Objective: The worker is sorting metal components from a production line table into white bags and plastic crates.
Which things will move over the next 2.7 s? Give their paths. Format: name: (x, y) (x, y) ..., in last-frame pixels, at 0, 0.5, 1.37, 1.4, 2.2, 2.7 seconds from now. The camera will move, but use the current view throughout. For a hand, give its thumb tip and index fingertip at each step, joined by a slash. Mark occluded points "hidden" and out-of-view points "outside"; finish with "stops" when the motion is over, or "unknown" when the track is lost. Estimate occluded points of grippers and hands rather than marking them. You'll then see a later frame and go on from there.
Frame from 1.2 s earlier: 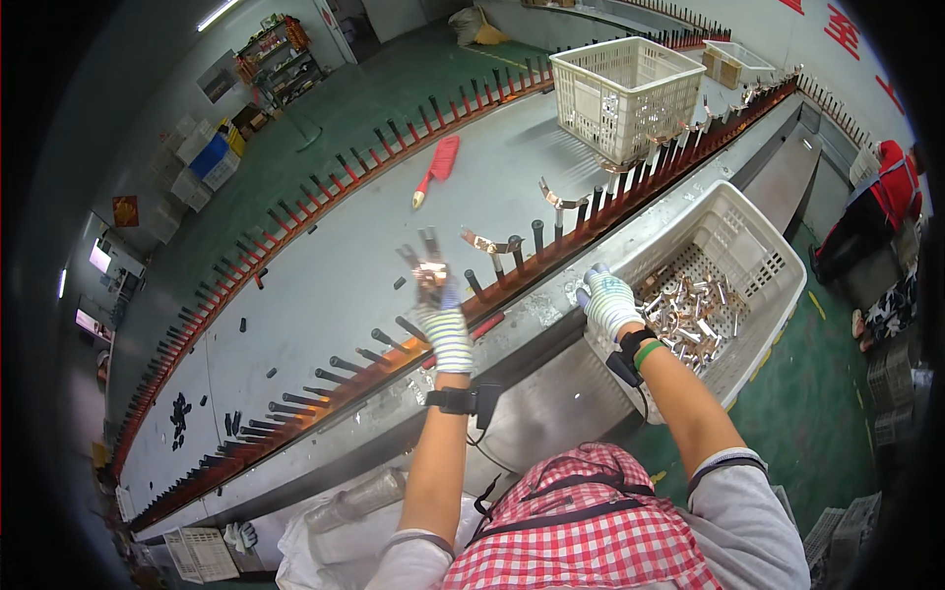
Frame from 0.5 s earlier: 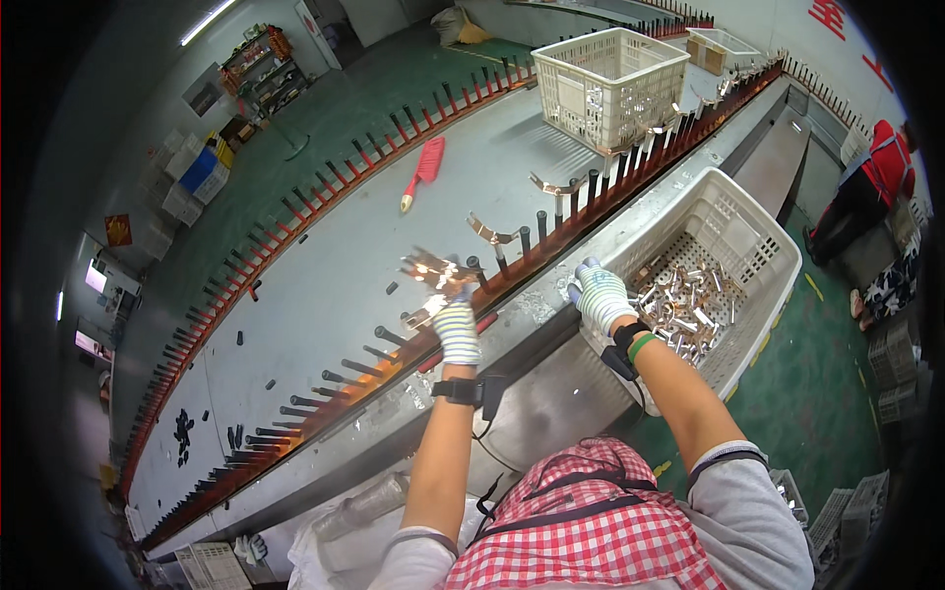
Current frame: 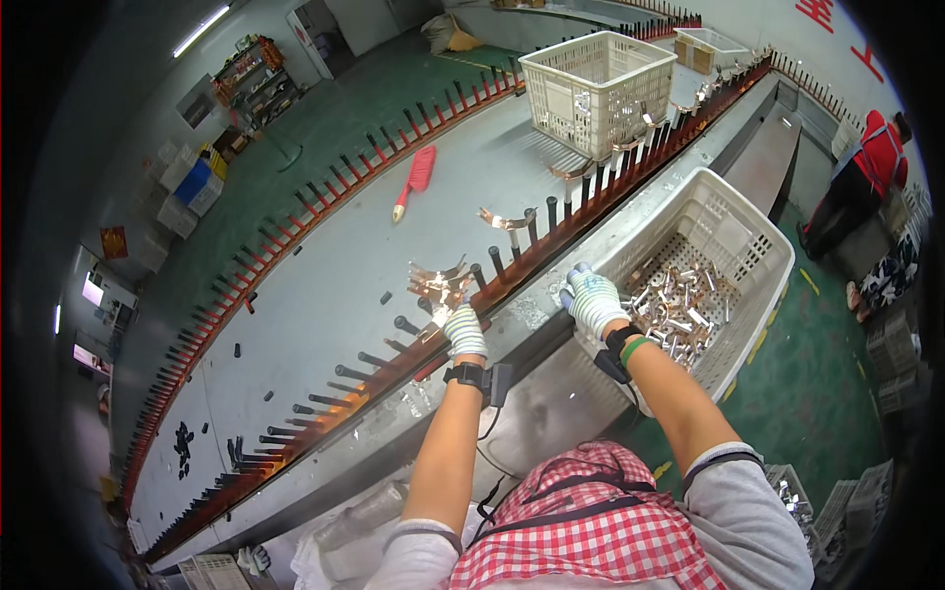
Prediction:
bunch of shiny metal brackets: (440, 288) (437, 292) (372, 310) (368, 305) (379, 576) hidden
left hand: (459, 303)/(452, 293) (457, 316)/(455, 327) (405, 336)/(409, 333) (408, 328)/(412, 326) (367, 567)/(367, 563) (364, 403)/(346, 391)
right hand: (568, 294)/(576, 283) (579, 290)/(587, 279) (562, 301)/(567, 292) (569, 298)/(573, 288) (559, 303)/(558, 289) (570, 310)/(570, 292)

